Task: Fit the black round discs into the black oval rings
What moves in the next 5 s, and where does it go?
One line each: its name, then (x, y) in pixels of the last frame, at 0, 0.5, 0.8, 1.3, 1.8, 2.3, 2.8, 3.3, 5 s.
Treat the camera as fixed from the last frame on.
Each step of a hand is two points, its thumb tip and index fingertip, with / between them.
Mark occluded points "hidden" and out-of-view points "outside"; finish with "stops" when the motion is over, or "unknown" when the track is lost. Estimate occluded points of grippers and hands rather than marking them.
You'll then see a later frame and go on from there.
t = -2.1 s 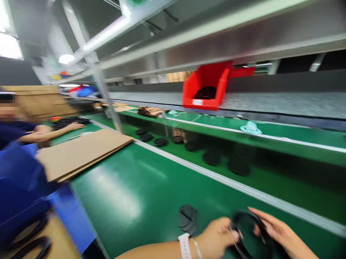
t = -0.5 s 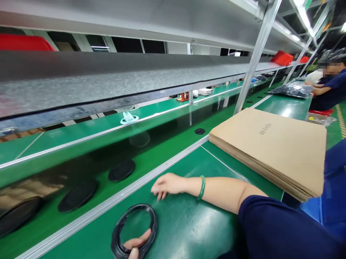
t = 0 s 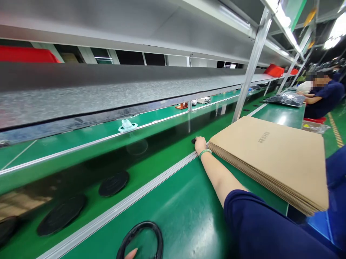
black plastic ring: hidden (146, 253) (142, 251) (135, 254) (137, 253) (137, 253) (139, 254) (140, 255) hidden
black round disc: (195, 141) (188, 146) (146, 196) (129, 255) (130, 255) (128, 256) (130, 257) outside hidden
right hand: (193, 142)/(195, 141) (189, 144)/(190, 145) (152, 189)/(153, 189) (133, 258)/(139, 251) (136, 256)/(142, 254) outside/(140, 256) (138, 257)/(129, 248) (140, 234)/(141, 230) unknown

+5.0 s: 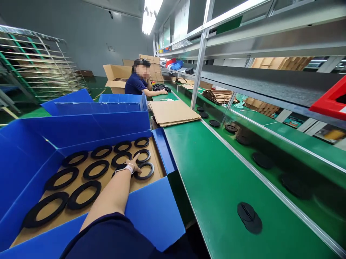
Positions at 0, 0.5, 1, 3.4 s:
small stack of black discs: (249, 217) (251, 216) outside outside
bunch of black rings: (135, 164) (154, 157) (179, 149) (266, 225)
bunch of black rings: (68, 191) hidden hidden (207, 165)

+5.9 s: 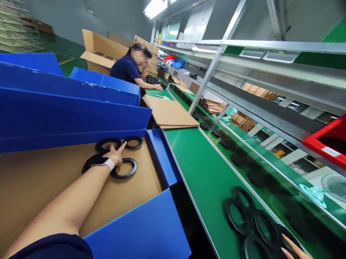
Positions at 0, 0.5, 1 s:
bunch of black rings: (265, 229) (290, 257) outside
bunch of black rings: (115, 157) (157, 158) (201, 160)

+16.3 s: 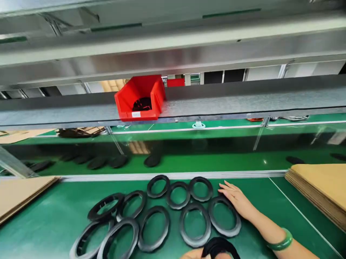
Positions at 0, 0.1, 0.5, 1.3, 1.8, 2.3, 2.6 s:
black plastic ring: hidden outside (199, 223) (200, 223) stops
black round disc: hidden hidden (229, 186) (207, 218) (203, 222) stops
right hand: (223, 189)/(216, 189) (224, 189)/(217, 188) (227, 187)/(226, 182) (210, 221)/(207, 218) (208, 226)/(203, 226) (205, 226)/(203, 225) (205, 227)/(202, 226)

